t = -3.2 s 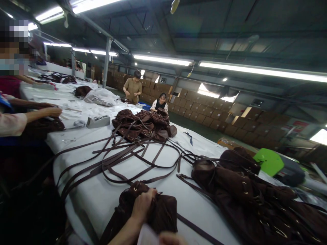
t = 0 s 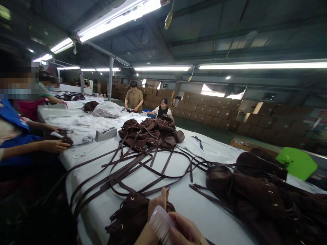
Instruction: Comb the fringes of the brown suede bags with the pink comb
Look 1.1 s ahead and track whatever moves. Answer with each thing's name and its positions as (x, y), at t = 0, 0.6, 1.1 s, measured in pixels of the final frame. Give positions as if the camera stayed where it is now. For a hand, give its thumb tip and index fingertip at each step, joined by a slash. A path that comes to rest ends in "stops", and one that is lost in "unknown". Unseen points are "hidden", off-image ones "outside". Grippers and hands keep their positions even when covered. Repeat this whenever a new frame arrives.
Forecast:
pink comb: (162, 225) (192, 214) (196, 236)
brown suede fringed bag: (141, 219) (148, 228) (154, 228)
left hand: (170, 192)/(167, 194) (169, 184)/(167, 189) (185, 185)/(179, 191)
right hand: (169, 227)/(161, 223) (197, 215)/(195, 201) (156, 203)/(154, 200)

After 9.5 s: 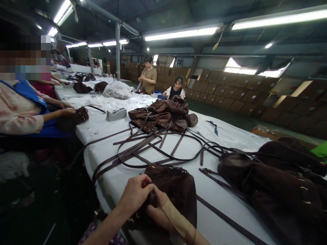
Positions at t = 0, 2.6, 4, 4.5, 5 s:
pink comb: (176, 238) (152, 194) hidden (140, 240) (166, 227)
brown suede fringed bag: (166, 199) (157, 194) (163, 199) (158, 198) (154, 198)
left hand: (153, 182)/(153, 182) (139, 167)/(140, 159) (159, 189)/(158, 191) (153, 172)/(153, 174) (128, 170)/(124, 170)
right hand: (150, 205)/(143, 185) (154, 189)/(152, 205) unknown

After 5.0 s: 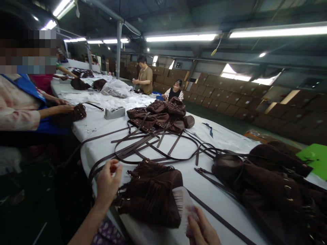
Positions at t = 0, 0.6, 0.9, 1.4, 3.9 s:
pink comb: (163, 220) (183, 210) (183, 209) (173, 187) (180, 209)
brown suede fringed bag: (152, 193) (153, 195) (153, 196) (150, 196) (141, 203)
left hand: (127, 166)/(123, 167) (164, 211)/(155, 183) (163, 212)/(161, 199) (156, 205)/(161, 206) unknown

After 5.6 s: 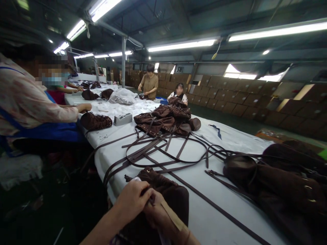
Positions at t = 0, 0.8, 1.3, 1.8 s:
pink comb: (162, 235) (166, 218) (168, 185) (174, 243)
left hand: (150, 187)/(151, 189) (155, 189)/(156, 194) (154, 173)/(152, 182) (158, 178)/(155, 188)
right hand: (138, 197)/(141, 196) (166, 204)/(157, 217) (163, 197)/(168, 179) (138, 201)/(142, 191)

